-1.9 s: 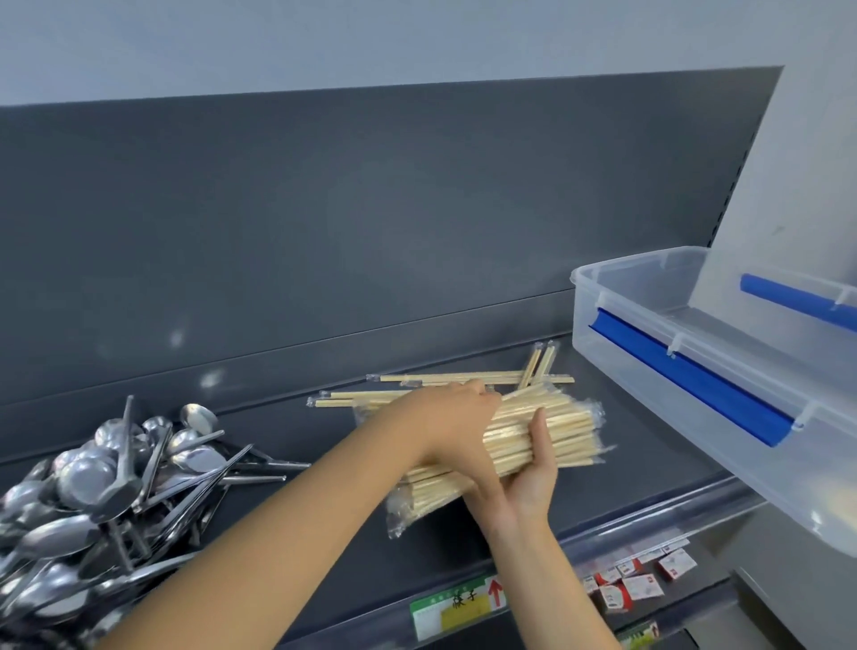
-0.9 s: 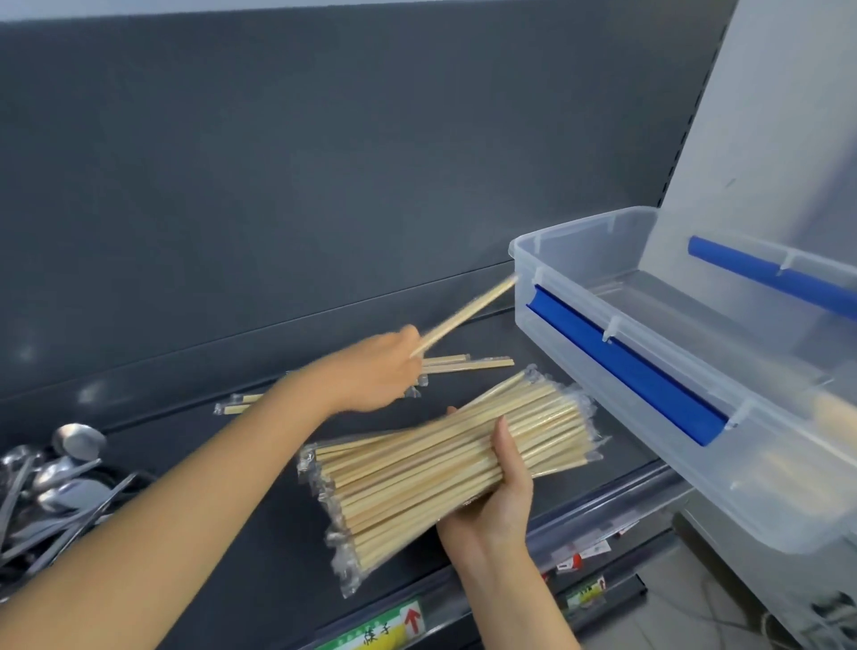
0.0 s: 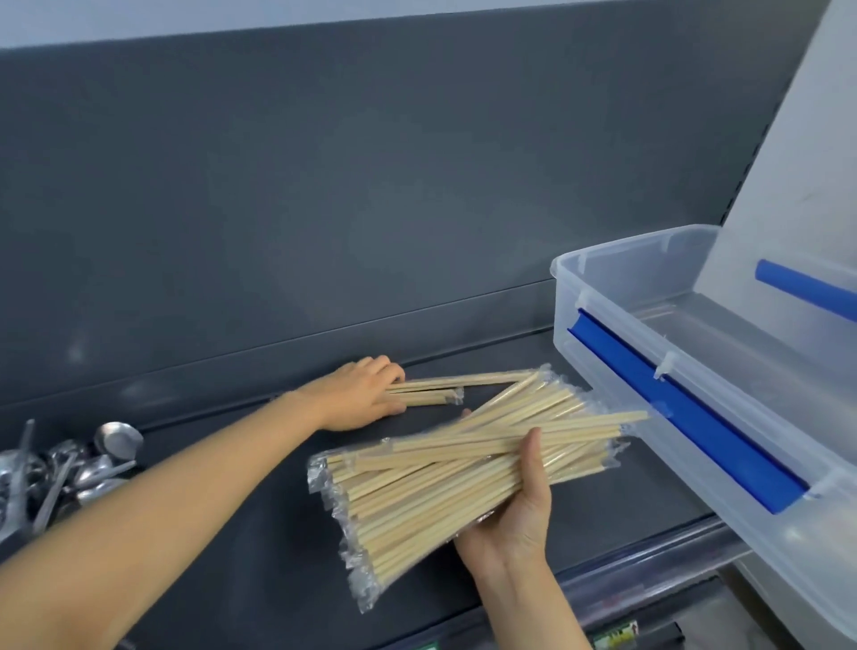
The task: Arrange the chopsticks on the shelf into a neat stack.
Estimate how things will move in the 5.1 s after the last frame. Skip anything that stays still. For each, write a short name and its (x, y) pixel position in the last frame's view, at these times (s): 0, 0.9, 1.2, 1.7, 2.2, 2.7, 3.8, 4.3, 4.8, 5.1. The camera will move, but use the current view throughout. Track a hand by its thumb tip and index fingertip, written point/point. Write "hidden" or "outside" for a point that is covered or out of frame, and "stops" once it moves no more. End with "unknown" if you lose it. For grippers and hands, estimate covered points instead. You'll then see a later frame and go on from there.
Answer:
bundle of wrapped wooden chopsticks: (462, 472) (432, 473) (395, 479) (393, 458) (413, 463) (407, 485) (383, 505) (378, 486) (352, 495) (356, 496)
left hand: (408, 405)/(401, 384) (450, 535)/(440, 408) (385, 552)/(393, 449) (378, 517)/(379, 435) (370, 530)/(396, 426) (419, 537)/(392, 403) (296, 467)/(272, 440) (366, 568)/(355, 437) (277, 489)/(220, 414) (291, 469)/(254, 435)
right hand: (525, 432)/(466, 409) (451, 426)/(411, 415) (407, 437)/(363, 431) (391, 433)/(376, 470) (454, 419)/(463, 395) (445, 437)/(452, 408) (408, 439)/(404, 430) (355, 427)/(356, 407) (423, 355)/(432, 347) (454, 404)/(441, 398)

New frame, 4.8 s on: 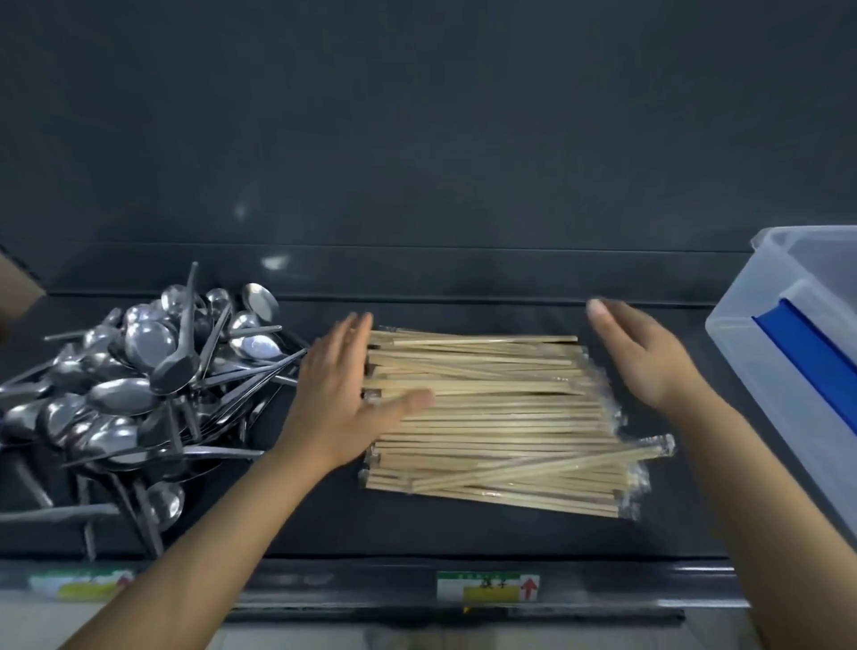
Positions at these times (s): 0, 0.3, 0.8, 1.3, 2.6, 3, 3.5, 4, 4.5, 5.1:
bundle of wrapped wooden chopsticks: (493, 422) (489, 423) (499, 407) (501, 415) (493, 409) (489, 405) (497, 410) (505, 419) (508, 414) (495, 409)
left hand: (433, 397)/(371, 306) (449, 383)/(395, 334) (486, 477)/(502, 400) (504, 499)/(488, 349) (464, 344)/(443, 303) (463, 340)/(446, 304) (499, 385)/(472, 313) (500, 519)/(486, 370) (507, 497)/(476, 366) (475, 469)/(391, 348)
right hand: (591, 305)/(587, 295) (619, 366)/(588, 352) (593, 342)/(609, 312) (498, 335)/(494, 331) (589, 356)/(618, 324) (569, 321)/(566, 302) (565, 350)/(575, 319) (571, 415)/(594, 344) (594, 430)/(620, 379) (598, 367)/(609, 346)

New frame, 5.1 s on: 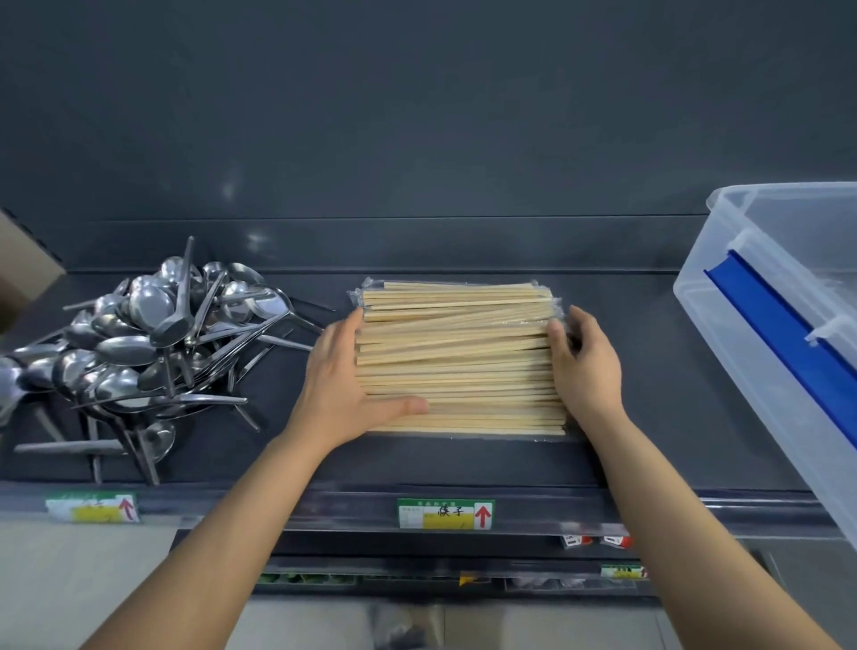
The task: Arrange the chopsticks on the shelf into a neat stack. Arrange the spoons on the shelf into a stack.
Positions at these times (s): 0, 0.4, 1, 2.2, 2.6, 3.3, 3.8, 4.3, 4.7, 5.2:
bundle of wrapped wooden chopsticks: (458, 359) (457, 363) (455, 365) (478, 361) stops
stack of steel spoons: hidden hidden hidden hidden (71, 347) (173, 388) (216, 394) (185, 396) (98, 415) (207, 409)
steel spoon: hidden hidden hidden (124, 349) outside hidden hidden hidden hidden hidden
steel spoon: hidden hidden hidden hidden hidden hidden hidden (121, 331) (93, 403) hidden
left hand: (430, 404)/(363, 305) (403, 328)/(341, 301) (426, 312)/(425, 284) (103, 355)/(117, 326) outside (90, 354)/(82, 375) (175, 380)/(126, 389) (82, 348)/(91, 352) (112, 341)/(107, 350) (189, 380)/(154, 377)
right hand: (556, 321)/(571, 305) (544, 340)/(558, 313) (478, 323)/(487, 292) (162, 371)/(164, 375) (75, 382)/(77, 387) (167, 368)/(142, 369) (236, 373)/(187, 374) (200, 372)/(150, 379) (75, 375)/(32, 407) (225, 377)/(173, 394)

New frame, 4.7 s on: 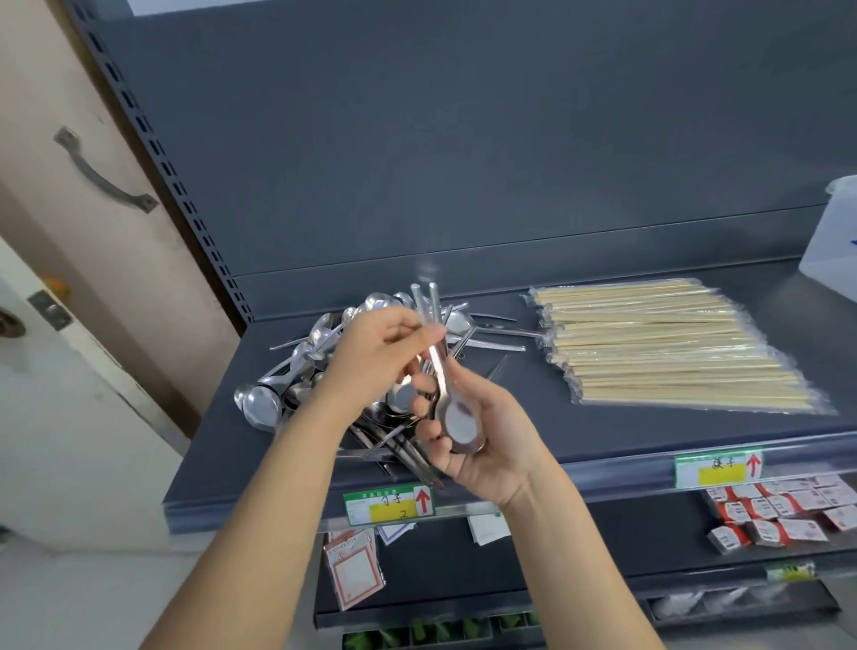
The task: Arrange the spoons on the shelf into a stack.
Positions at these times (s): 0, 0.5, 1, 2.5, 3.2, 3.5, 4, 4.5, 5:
stack of steel spoons: (449, 391) (512, 386) (505, 391) (521, 390) (508, 392) (518, 384) (511, 388) (474, 414) (489, 386)
steel spoon: hidden hidden (435, 365) (427, 380) (524, 387) hidden hidden hidden hidden
steel spoon: hidden hidden hidden hidden hidden (426, 379) (419, 349) (461, 396) hidden
left hand: (442, 331)/(435, 341) (435, 384)/(400, 386) (424, 376)/(407, 381) (444, 367)/(424, 372) (470, 351)/(462, 352) (417, 381)/(403, 376) (396, 333)/(385, 349) (474, 380)/(431, 363) (404, 338)/(389, 327)
right hand: (439, 355)/(412, 384) (517, 359)/(488, 375) (507, 367)/(480, 381) (530, 369)/(498, 382) (502, 357)/(487, 390) (542, 346)/(495, 388) (509, 360)/(486, 382) (460, 385)/(422, 396) (489, 346)/(465, 379)

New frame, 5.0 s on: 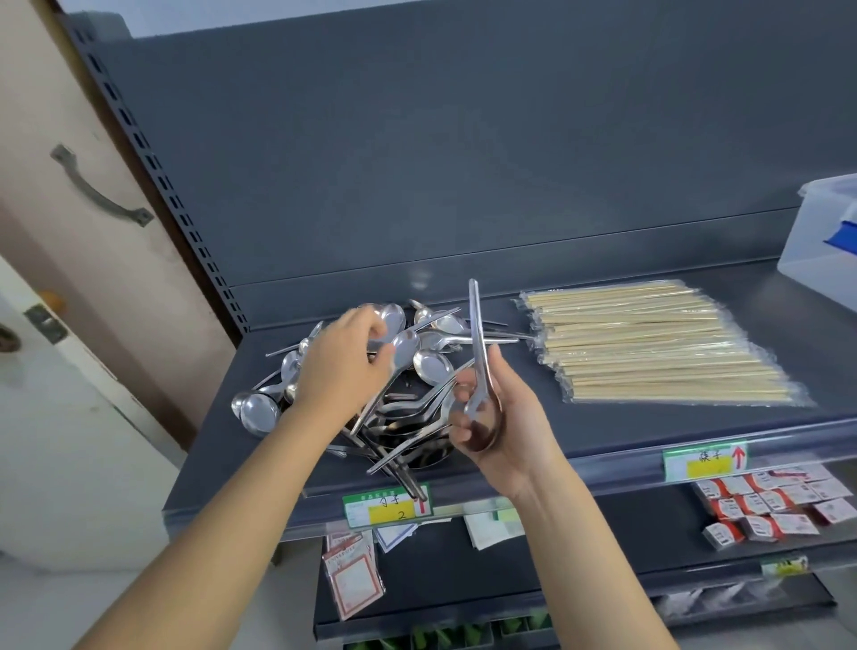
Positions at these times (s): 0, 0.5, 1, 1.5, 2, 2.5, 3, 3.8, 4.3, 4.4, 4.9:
stack of steel spoons: (482, 386) (471, 394) (448, 433) (522, 397) (530, 386) (508, 414) (555, 378) (594, 378) (576, 387) (562, 385) (564, 383)
steel spoon: (399, 355) (386, 364) (430, 400) hidden hidden hidden hidden hidden hidden hidden hidden
steel spoon: hidden hidden hidden hidden hidden hidden (489, 406) (521, 395) (538, 379) (537, 374) hidden
left hand: (398, 342)/(384, 331) (389, 364)/(365, 387) (441, 409)/(411, 370) (425, 434)/(374, 434) (466, 448)/(461, 437) (509, 381)/(505, 380) (490, 405)/(492, 395) (492, 456)/(486, 451) (528, 404)/(526, 422) (526, 397)/(525, 415) (529, 405)/(529, 408)
right hand: (481, 347)/(459, 380) (475, 360)/(445, 384) (422, 387)/(413, 426) (527, 361)/(507, 392) (525, 353)/(515, 385) (500, 348)/(473, 390) (550, 345)/(541, 371) (582, 351)/(582, 372) (595, 357)/(553, 379) (577, 352)/(541, 378) (574, 356)/(550, 370)

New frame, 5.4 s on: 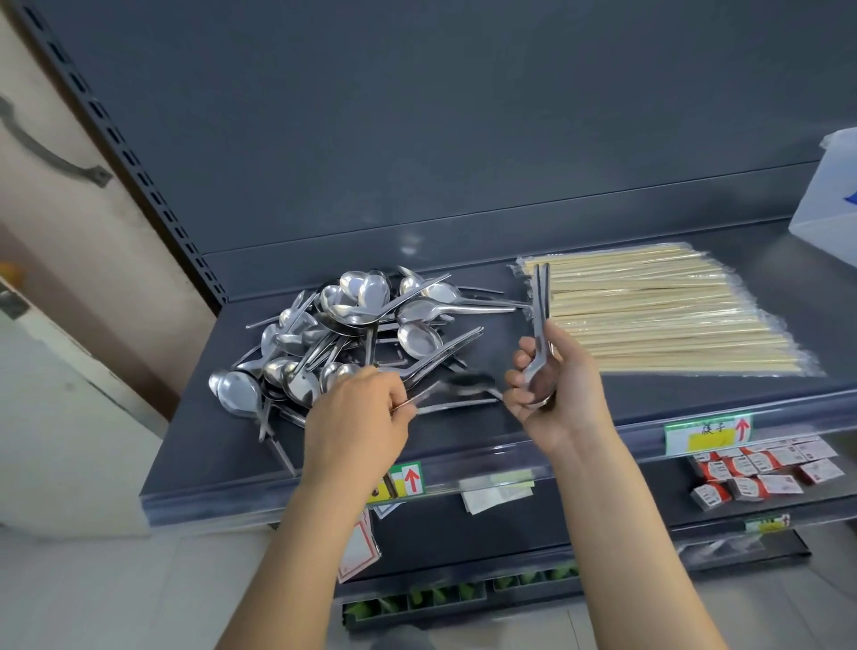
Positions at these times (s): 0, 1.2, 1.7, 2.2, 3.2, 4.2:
stack of steel spoons: (541, 351) (509, 367) (529, 368) (509, 374) (463, 394) (386, 390)
steel spoon: (435, 357) (422, 365) (411, 327) (509, 368) hidden hidden
left hand: (420, 390)/(407, 399) (393, 431)/(410, 405) (410, 357)/(406, 362) (471, 400)/(484, 384) (331, 412)/(339, 440) (255, 357)/(217, 354)
right hand: (538, 324)/(524, 344) (496, 341)/(498, 361) (553, 334)/(505, 353) (515, 342)/(497, 364) (452, 365)/(446, 390) (392, 340)/(373, 391)

